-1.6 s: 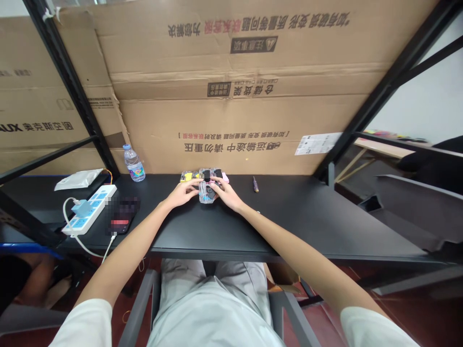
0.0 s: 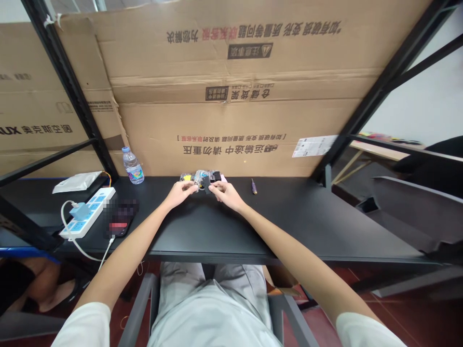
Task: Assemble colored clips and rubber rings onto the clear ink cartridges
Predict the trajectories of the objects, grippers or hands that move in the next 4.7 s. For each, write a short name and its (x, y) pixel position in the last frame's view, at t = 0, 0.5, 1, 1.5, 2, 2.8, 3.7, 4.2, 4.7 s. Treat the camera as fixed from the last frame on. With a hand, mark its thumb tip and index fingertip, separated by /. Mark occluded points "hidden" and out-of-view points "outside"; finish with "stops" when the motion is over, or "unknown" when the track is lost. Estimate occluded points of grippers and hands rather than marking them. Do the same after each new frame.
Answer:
right hand: (208, 187)/(209, 190) (210, 185)/(212, 190) (206, 192)/(211, 196) (209, 189)/(212, 193) (213, 182)/(214, 188) (211, 185)/(213, 189) (205, 190)/(209, 194) (207, 191)/(210, 197) (215, 181)/(210, 178)

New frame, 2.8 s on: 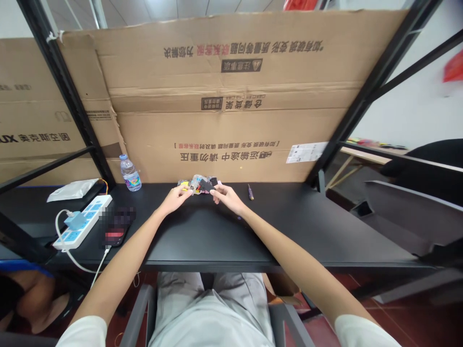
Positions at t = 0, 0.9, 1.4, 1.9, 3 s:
left hand: (196, 192)/(194, 195) (197, 194)/(195, 198) (202, 200)/(199, 203) unknown
right hand: (209, 191)/(211, 195) (203, 196)/(207, 201) (204, 197)/(207, 203) (212, 187)/(208, 184) (216, 191)/(213, 189)

